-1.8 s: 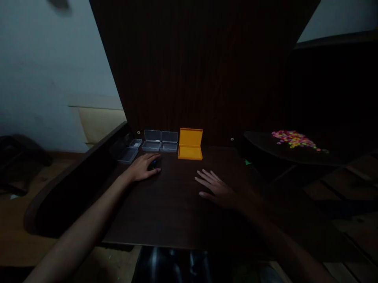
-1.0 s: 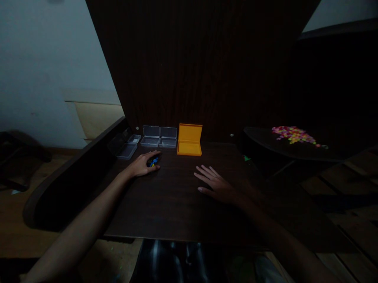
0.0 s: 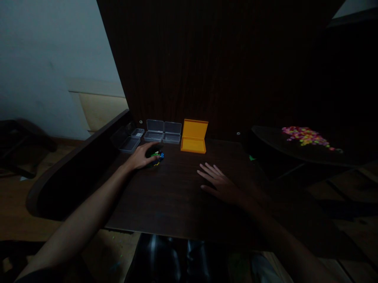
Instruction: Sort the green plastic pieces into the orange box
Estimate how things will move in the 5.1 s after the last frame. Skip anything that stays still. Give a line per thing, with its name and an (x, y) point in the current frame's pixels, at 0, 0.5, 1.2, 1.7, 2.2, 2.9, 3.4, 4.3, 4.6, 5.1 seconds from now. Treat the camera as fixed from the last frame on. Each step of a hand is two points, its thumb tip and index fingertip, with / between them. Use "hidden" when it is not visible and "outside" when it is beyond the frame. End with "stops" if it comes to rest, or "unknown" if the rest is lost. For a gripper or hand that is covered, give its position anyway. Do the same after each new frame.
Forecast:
pile of green, blue and yellow plastic pieces: (157, 157) (154, 159) (157, 161) (160, 162) (161, 163) (165, 164) (176, 168) (192, 180) stops
left hand: (160, 156)/(160, 143) (141, 135)/(156, 144) (151, 138)/(167, 149) (153, 140)/(166, 147) (163, 153)/(170, 154) (174, 171)/(174, 154) (183, 173)/(187, 160) (196, 186)/(203, 173) (199, 190)/(204, 172) unknown

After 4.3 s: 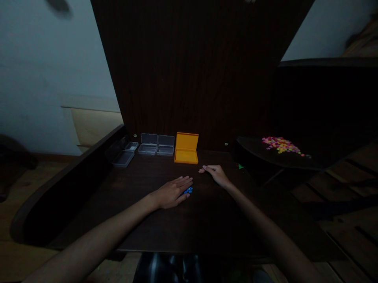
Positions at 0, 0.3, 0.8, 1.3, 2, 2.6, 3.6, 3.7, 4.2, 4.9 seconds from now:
pile of green, blue and yellow plastic pieces: (187, 191) (186, 192) (186, 194) stops

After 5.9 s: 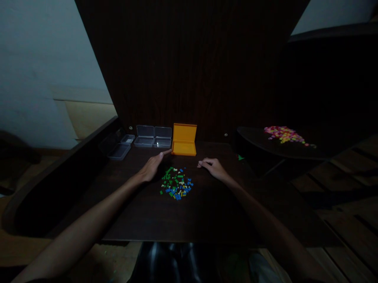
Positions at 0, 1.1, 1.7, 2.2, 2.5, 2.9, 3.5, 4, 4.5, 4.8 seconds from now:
left hand: (162, 152)/(171, 150) (155, 148)/(175, 153) (161, 150)/(166, 159) (164, 155)/(155, 165) (162, 152)/(161, 162) (162, 153)/(178, 160) (177, 167)/(187, 165) (178, 168)/(188, 168) (173, 159)/(176, 156) (175, 162)/(176, 157)
right hand: (199, 162)/(198, 168) (199, 163)/(198, 168) (199, 163)/(198, 168) (199, 163)/(198, 168) (200, 160)/(199, 164) (197, 157)/(196, 151) (195, 160)/(194, 152) stops

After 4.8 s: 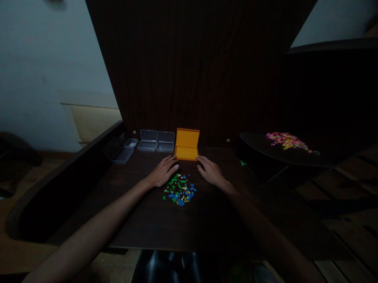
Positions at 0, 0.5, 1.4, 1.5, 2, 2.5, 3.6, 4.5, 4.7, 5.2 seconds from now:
orange hinged box: (187, 145) (187, 145) (187, 147) (187, 148) (185, 151) stops
left hand: (178, 166)/(179, 162) (177, 165)/(179, 161) (177, 165)/(180, 161) (176, 164)/(180, 162) (172, 161)/(177, 163) (173, 162)/(178, 166) (173, 163)/(177, 170) (172, 163)/(178, 162) (172, 163)/(173, 160) (174, 173)/(175, 175)
right hand: (199, 166)/(195, 159) (204, 149)/(201, 148) (197, 146)/(195, 148) (197, 146)/(195, 149) (198, 149)/(196, 150) (197, 149)/(196, 151) (196, 148)/(196, 142) (197, 147)/(200, 139) (197, 147)/(200, 141) (199, 169)/(197, 170)

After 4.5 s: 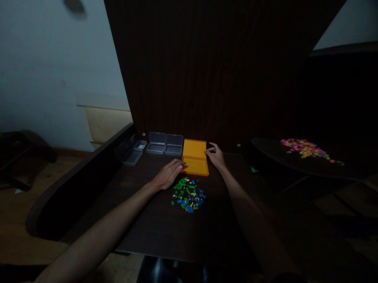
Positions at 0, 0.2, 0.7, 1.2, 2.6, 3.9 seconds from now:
left hand: (181, 167)/(187, 166) (181, 167)/(182, 163) (182, 177)/(183, 180) (183, 180)/(186, 182) (179, 180)/(183, 181) (181, 182)/(183, 184)
right hand: (206, 151)/(208, 143) (206, 151)/(209, 145) (208, 174)/(205, 175) (194, 189)/(189, 179) (193, 190)/(189, 181) (191, 190)/(187, 183)

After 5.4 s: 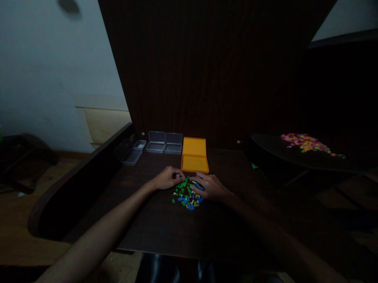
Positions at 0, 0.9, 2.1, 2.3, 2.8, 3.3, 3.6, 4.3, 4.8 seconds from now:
right hand: (192, 187)/(189, 180) (193, 190)/(189, 182) (194, 190)/(192, 181) (193, 191)/(190, 181) (193, 191)/(190, 179) (194, 189)/(192, 183) (195, 190)/(193, 185) (195, 192)/(194, 185) (196, 193)/(195, 188)

